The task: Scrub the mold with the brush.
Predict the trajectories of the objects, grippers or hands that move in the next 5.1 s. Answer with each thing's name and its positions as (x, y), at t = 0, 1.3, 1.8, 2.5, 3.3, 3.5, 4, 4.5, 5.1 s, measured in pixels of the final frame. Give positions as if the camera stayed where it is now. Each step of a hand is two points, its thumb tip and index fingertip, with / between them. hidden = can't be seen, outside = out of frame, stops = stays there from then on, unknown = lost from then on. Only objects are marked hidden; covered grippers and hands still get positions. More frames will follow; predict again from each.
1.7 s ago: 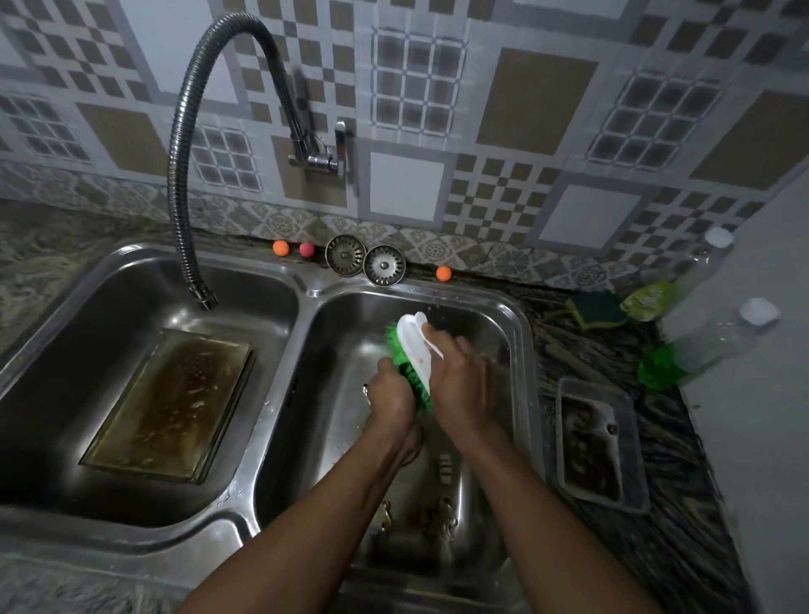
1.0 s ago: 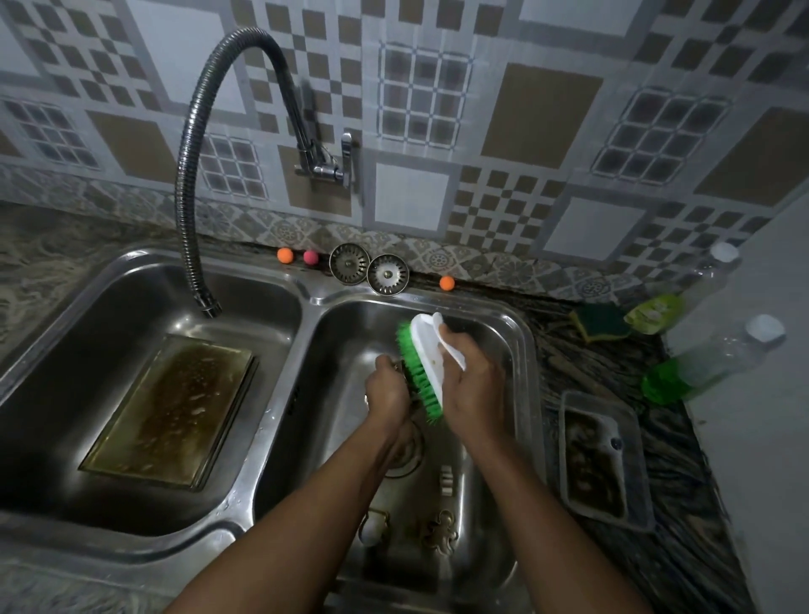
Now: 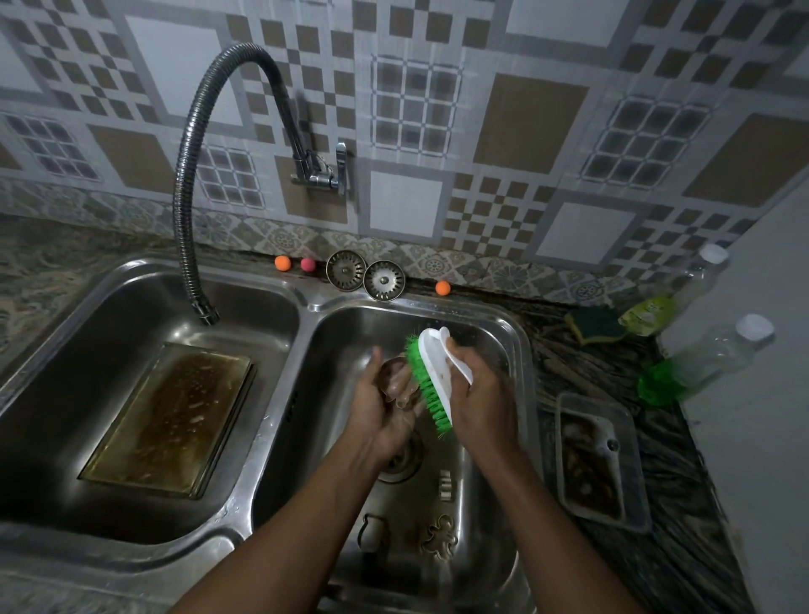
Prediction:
white scrub brush with green bristles: (432, 376) (435, 376) (433, 372) (397, 387) (300, 427) (309, 417) (336, 437) (532, 439) (588, 442)
round metal cookie mold: (398, 380) hidden (432, 372) (341, 393) hidden hidden hidden (212, 501) (212, 501)
left hand: (389, 344)/(413, 369) (408, 339)/(434, 365) (392, 336)/(434, 362) (358, 390)/(351, 386) (203, 489)/(217, 478) (219, 489)/(229, 476) (232, 441)/(246, 409) (382, 524)/(390, 496) (387, 529)/(388, 494)
right hand: (454, 364)/(447, 342) (455, 359)/(454, 339) (450, 372)/(450, 346) (414, 368)/(413, 350) (312, 411)/(327, 395) (322, 406)/(337, 390) (349, 421)/(361, 405) (552, 424)/(558, 400) (599, 435)/(602, 412)

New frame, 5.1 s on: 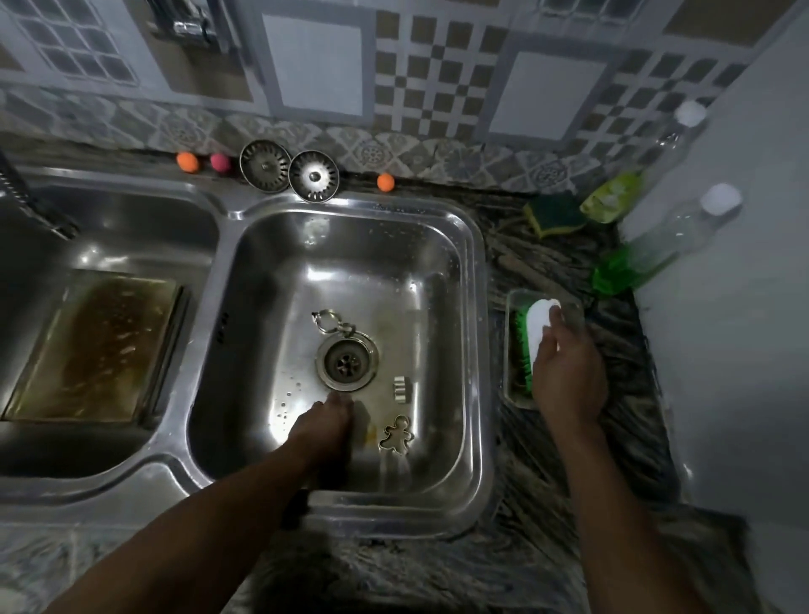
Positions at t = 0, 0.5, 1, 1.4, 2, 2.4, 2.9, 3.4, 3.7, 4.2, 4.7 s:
white scrub brush with green bristles: (536, 338) (512, 299) (372, 276) (360, 266) (374, 282) (361, 281) (353, 269) (372, 268) (355, 275) (363, 276) (371, 280)
bell-shaped metal cookie mold: hidden (354, 329) (351, 317) (343, 307) (346, 315) (345, 299) (348, 303) (350, 303) (345, 297) (342, 295) (353, 305)
left hand: (344, 434)/(344, 403) (362, 342)/(366, 323) (343, 312)/(367, 296) (331, 303)/(353, 292) (348, 308)/(360, 299) (340, 287)/(353, 300) (347, 304)/(367, 295) (342, 303)/(358, 285) (346, 300)/(363, 288) (341, 295)/(361, 287) (347, 306)/(365, 296)
right hand: (547, 330)/(552, 307) (538, 288)/(545, 259) (397, 251)/(395, 218) (376, 235)/(374, 214) (392, 254)/(386, 242) (383, 262)/(387, 231) (377, 246)/(380, 213) (393, 244)/(397, 215) (373, 252)/(375, 217) (382, 254)/(384, 225) (390, 253)/(390, 226)

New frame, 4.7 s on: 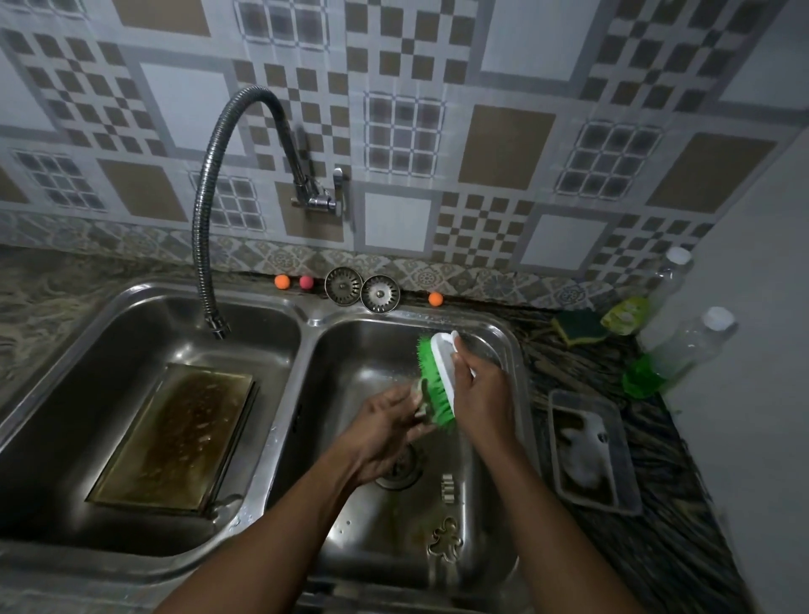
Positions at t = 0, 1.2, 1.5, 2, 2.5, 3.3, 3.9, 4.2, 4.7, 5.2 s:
white scrub brush with green bristles: (439, 376) (433, 390) (393, 395) (301, 410) (324, 413) (358, 418) (568, 420) (582, 435) (581, 437) (526, 391)
bell-shaped metal cookie mold: (420, 398) (374, 374) (310, 385) (182, 518) (194, 532) (183, 525) stops
small ridged metal cookie mold: (447, 487) (447, 487) (447, 487) (447, 487) (447, 487) (447, 487) (447, 487) (447, 473) (446, 447) (445, 418)
left hand: (418, 397)/(432, 390) (386, 389)/(382, 365) (317, 398)/(317, 369) (166, 524)/(164, 518) (183, 523)/(188, 520) (215, 422)/(213, 416) (437, 508)/(432, 493) (455, 511)/(451, 471) (452, 501)/(448, 489) (448, 437)/(457, 405)
right hand: (456, 354)/(454, 333) (448, 369)/(447, 345) (405, 373)/(407, 348) (316, 388)/(321, 366) (335, 393)/(343, 374) (372, 397)/(377, 373) (587, 405)/(588, 383) (596, 424)/(595, 404) (592, 434)/(592, 411) (547, 382)/(546, 361)

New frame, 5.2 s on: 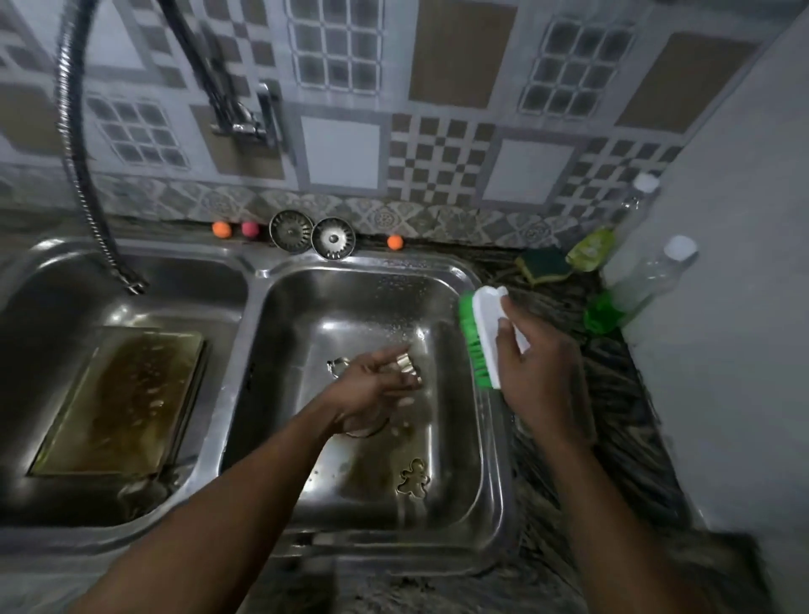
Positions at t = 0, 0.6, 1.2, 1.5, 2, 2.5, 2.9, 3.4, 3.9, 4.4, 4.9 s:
white scrub brush with green bristles: (485, 334) (395, 328) (375, 324) (378, 328) (378, 346) (366, 337) (360, 329) (369, 329) (378, 328) (374, 340) (370, 341)
small ridged metal cookie mold: (406, 366) (377, 351) (360, 337) (358, 338) (349, 330) (352, 335) (355, 339) (359, 344) (360, 337) (350, 333) (360, 362)
left hand: (409, 385)/(418, 353) (380, 359)/(396, 339) (368, 350)/(382, 339) (365, 341)/(369, 335) (348, 326)/(357, 326) (360, 337)/(374, 327) (351, 337)/(365, 327) (358, 333)/(371, 327) (361, 356)/(372, 328) (356, 326)/(368, 320) (365, 347)/(373, 345)
right hand: (507, 323)/(506, 302) (413, 305)/(413, 279) (391, 301)/(391, 277) (394, 304)/(393, 281) (394, 322)/(394, 297) (382, 309)/(380, 284) (380, 304)/(379, 281) (385, 307)/(386, 284) (395, 307)/(395, 281) (389, 317)/(388, 292) (382, 318)/(377, 293)

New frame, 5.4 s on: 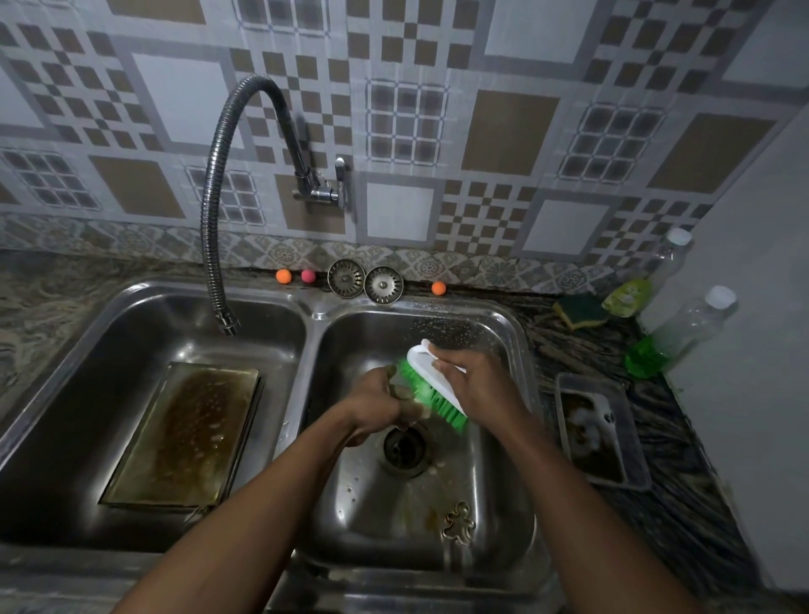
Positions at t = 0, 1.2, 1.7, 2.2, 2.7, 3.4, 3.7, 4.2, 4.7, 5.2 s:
white scrub brush with green bristles: (432, 384) (375, 398) (353, 415) (353, 417) (399, 417) (602, 412) (591, 418) (599, 409) (606, 403) (439, 384)
small ridged metal cookie mold: (410, 404) (276, 398) (223, 459) (173, 516) stops
gingerbread man metal cookie mold: (458, 524) (458, 524) (458, 524) (458, 524) (458, 524) (455, 500) (453, 490) (451, 474) (442, 442) hidden
left hand: (423, 417)/(417, 384) (277, 418)/(278, 393) (148, 528)/(152, 513) (150, 529)/(151, 505) (282, 432)/(270, 425) (479, 520)/(467, 504) (482, 510)/(469, 491) (467, 492)/(461, 475) (461, 458)/(452, 430) (431, 386)/(446, 373)
right hand: (435, 363)/(427, 344) (388, 376)/(391, 357) (361, 394)/(368, 381) (363, 398)/(368, 382) (409, 398)/(412, 377) (617, 399)/(614, 378) (600, 407)/(598, 385) (607, 404)/(606, 382) (617, 391)/(616, 372) (458, 364)/(455, 340)

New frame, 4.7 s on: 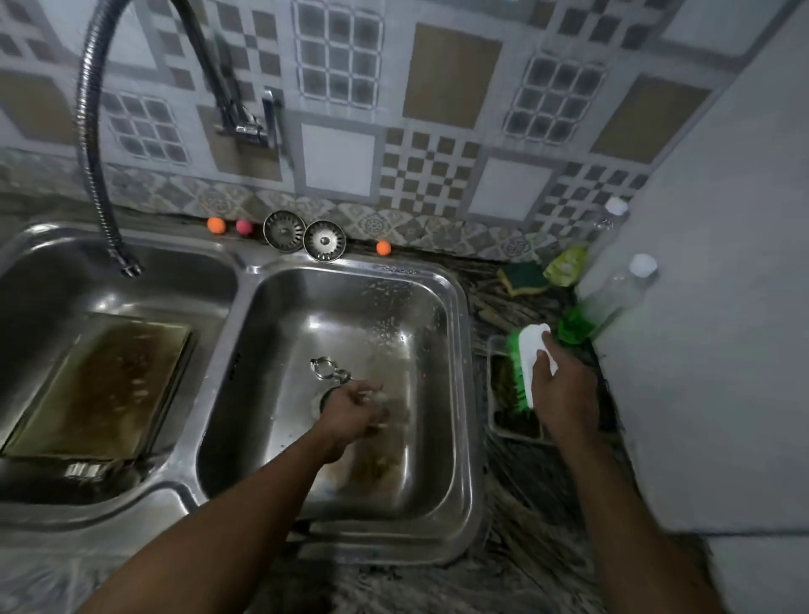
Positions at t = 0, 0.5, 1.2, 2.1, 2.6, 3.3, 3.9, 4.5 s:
white scrub brush with green bristles: (528, 363) (358, 337) (300, 318) (336, 326) (344, 324) (329, 355) (310, 341) (302, 336)
gingerbread man metal cookie mold: (373, 400) hidden hidden (276, 346) (299, 346) (293, 354) hidden hidden
left hand: (389, 414)/(384, 388) (356, 341)/(373, 329) (300, 334)/(321, 323) (296, 335)/(308, 327) (319, 331)/(334, 320) (307, 323)/(330, 330) (295, 312)/(334, 327) (308, 321)/(327, 341)
right hand: (538, 352)/(541, 334) (377, 317)/(378, 293) (318, 289)/(327, 276) (353, 302)/(361, 291) (361, 297)/(365, 285) (344, 331)/(342, 310) (328, 329)/(330, 298) (320, 325)/(324, 292)

